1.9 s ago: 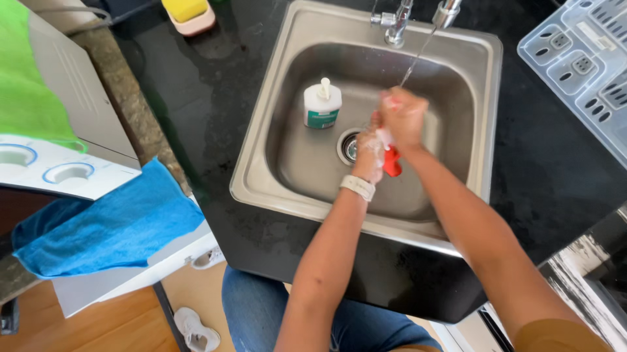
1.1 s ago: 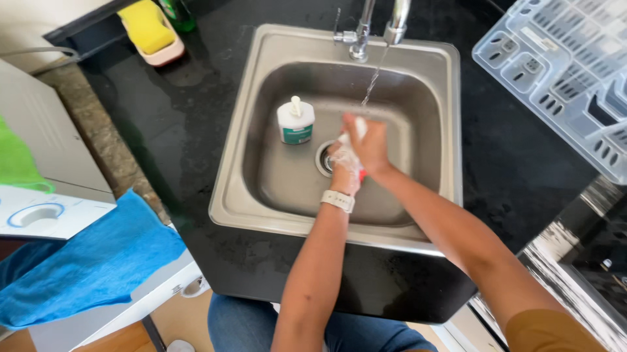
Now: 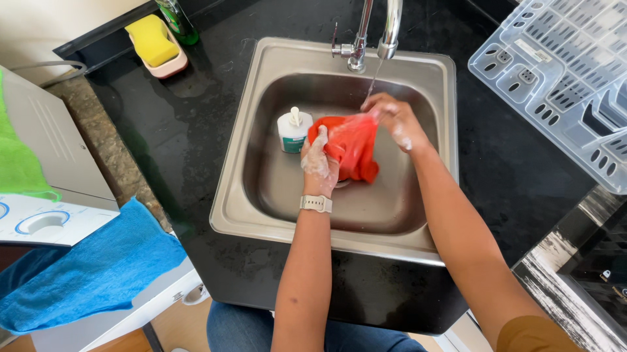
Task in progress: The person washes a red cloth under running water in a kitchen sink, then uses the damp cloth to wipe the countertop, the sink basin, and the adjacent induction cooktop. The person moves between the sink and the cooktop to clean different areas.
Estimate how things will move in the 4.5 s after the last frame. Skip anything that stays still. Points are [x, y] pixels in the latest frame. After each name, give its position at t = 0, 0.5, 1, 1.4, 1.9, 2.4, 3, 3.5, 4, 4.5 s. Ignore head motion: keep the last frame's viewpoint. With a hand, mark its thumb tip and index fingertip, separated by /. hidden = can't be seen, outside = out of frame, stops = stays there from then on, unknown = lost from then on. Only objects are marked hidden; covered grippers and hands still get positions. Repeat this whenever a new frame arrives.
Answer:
red cloth: [349, 145] [371, 147] [375, 160] [337, 145] [350, 148] [346, 128] [376, 167] [360, 142] [387, 141] [359, 124]
left hand: [325, 131]/[320, 127] [347, 129]/[354, 145] [370, 132]/[366, 137] [339, 121]/[334, 124] [343, 129]/[335, 128] [332, 116]/[327, 115] [370, 134]/[371, 130] [366, 105]/[359, 93] [363, 120]/[361, 123] [361, 101]/[360, 98]
right hand: [367, 114]/[366, 119] [325, 151]/[337, 167] [382, 96]/[359, 104] [362, 105]/[349, 107] [369, 94]/[343, 95] [357, 117]/[350, 119] [360, 109]/[366, 122] [362, 96]/[350, 85] [337, 122]/[339, 112] [364, 100]/[359, 92]

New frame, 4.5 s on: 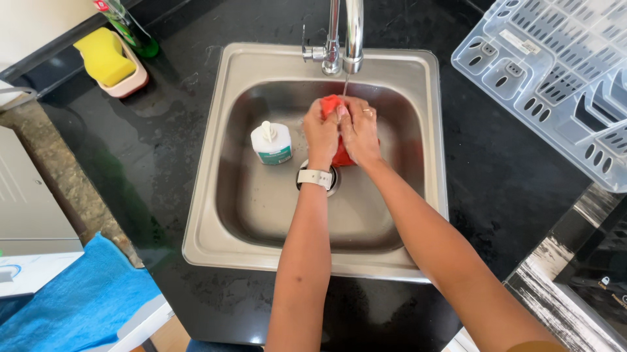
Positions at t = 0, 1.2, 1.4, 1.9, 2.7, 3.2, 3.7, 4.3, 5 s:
red cloth: [338, 132] [346, 128] [330, 127] [348, 150] [330, 127] [357, 133] [326, 144] [349, 143] [341, 117]
left hand: [339, 106]/[338, 104] [348, 98]/[349, 106] [315, 94]/[320, 88] [335, 103]/[349, 119] [320, 115]/[324, 122] [362, 114]/[365, 131] [336, 106]/[340, 111] [339, 104]/[352, 118] [330, 99]/[331, 104]
right hand: [340, 108]/[335, 99] [343, 100]/[338, 85] [339, 94]/[329, 114] [350, 103]/[352, 123] [324, 121]/[332, 125] [356, 113]/[357, 118] [341, 101]/[342, 112] [350, 105]/[352, 118] [356, 92]/[334, 109]

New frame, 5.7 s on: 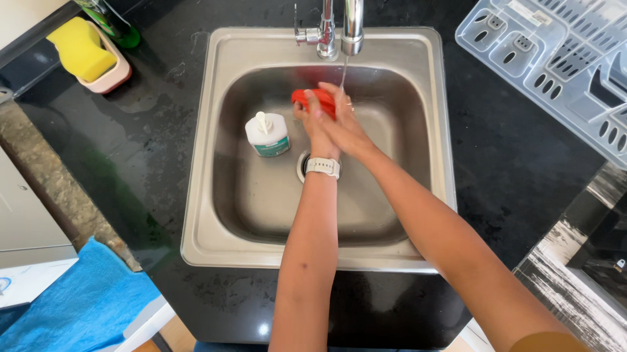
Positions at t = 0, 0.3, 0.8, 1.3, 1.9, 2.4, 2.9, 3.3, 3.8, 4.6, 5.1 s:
red cloth: [317, 102] [324, 97] [337, 128] [331, 118] [323, 102] [353, 104] [334, 116] [348, 141] hidden hidden [333, 108]
left hand: [309, 84]/[302, 95] [302, 83]/[305, 78] [327, 99]/[334, 111] [324, 95]/[333, 108] [326, 90]/[324, 97] [346, 112]/[330, 126] [324, 102]/[331, 107] [341, 118]/[360, 120] [357, 137]/[356, 137] [337, 109]/[334, 109] [338, 101]/[331, 104]
right hand: [328, 107]/[335, 90] [323, 121]/[326, 78] [329, 97]/[333, 109] [323, 113]/[330, 126] [314, 140]/[323, 73] [357, 117]/[362, 91] [329, 97]/[337, 99] [332, 101]/[325, 89] [355, 92]/[345, 91] [313, 127]/[309, 108] [339, 82]/[323, 100]

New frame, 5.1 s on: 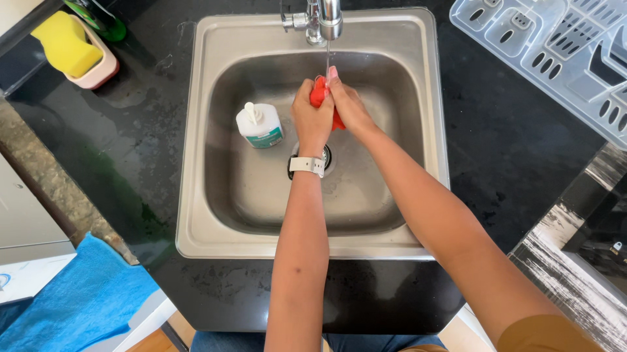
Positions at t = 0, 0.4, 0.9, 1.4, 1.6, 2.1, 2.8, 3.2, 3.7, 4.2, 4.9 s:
red cloth: [325, 101] [331, 118] [339, 120] [339, 120] [325, 115] [327, 127] [329, 140] [337, 137] [350, 131] [343, 116] [338, 135]
left hand: [330, 93]/[323, 96] [318, 86]/[324, 93] [326, 86]/[343, 94] [321, 83]/[335, 103] [314, 80]/[323, 95] [311, 100]/[325, 107] [321, 94]/[330, 106] [341, 92]/[349, 100] [343, 116]/[342, 111] [327, 83]/[335, 87] [305, 83]/[326, 94]
right hand: [329, 74]/[315, 92] [328, 90]/[328, 102] [335, 82]/[336, 94] [333, 80]/[337, 98] [320, 82]/[329, 99] [306, 102]/[317, 111] [342, 78]/[343, 94] [313, 102]/[312, 102] [338, 74]/[353, 100] [351, 63]/[333, 72] [317, 86]/[330, 105]

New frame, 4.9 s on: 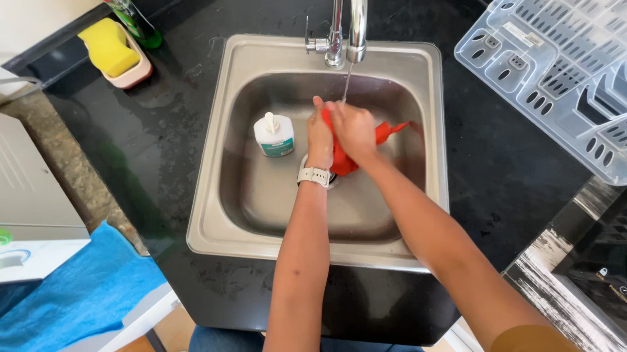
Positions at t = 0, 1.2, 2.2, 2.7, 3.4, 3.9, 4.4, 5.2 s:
red cloth: [344, 152] [344, 123] [355, 127] [338, 115] [353, 135] [355, 123] [344, 129] [338, 133]
left hand: [317, 101]/[336, 113] [325, 103]/[344, 121] [368, 150]/[366, 135] [355, 132]/[341, 120] [372, 153]/[369, 144] [349, 128]/[349, 137] [341, 130]/[336, 123] [332, 100]/[333, 116]
right hand: [328, 105]/[339, 123] [349, 133]/[340, 115] [350, 127]/[338, 117] [340, 117]/[335, 115] [340, 111]/[331, 110] [365, 91]/[353, 94] [345, 113]/[352, 115] [337, 102]/[338, 107]

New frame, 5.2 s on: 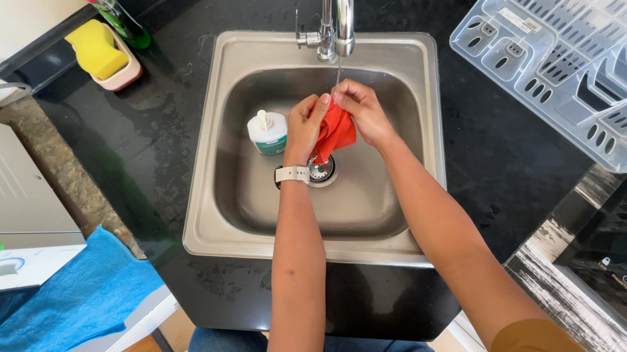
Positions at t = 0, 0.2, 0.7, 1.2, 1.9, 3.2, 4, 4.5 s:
red cloth: [334, 129] [338, 117] [321, 112] [344, 130] [336, 135] [355, 106] [346, 123] [332, 118]
left hand: [327, 96]/[328, 113] [347, 112]/[325, 87] [322, 95]/[324, 101] [339, 103]/[326, 107] [305, 91]/[315, 103] [337, 102]/[337, 120] [314, 90]/[344, 100] [322, 107]/[320, 105]
right hand: [332, 97]/[334, 102] [345, 83]/[346, 93] [319, 132]/[327, 110] [337, 90]/[337, 94] [328, 98]/[330, 108] [375, 109]/[370, 83] [340, 87]/[338, 89] [331, 99]/[328, 88]

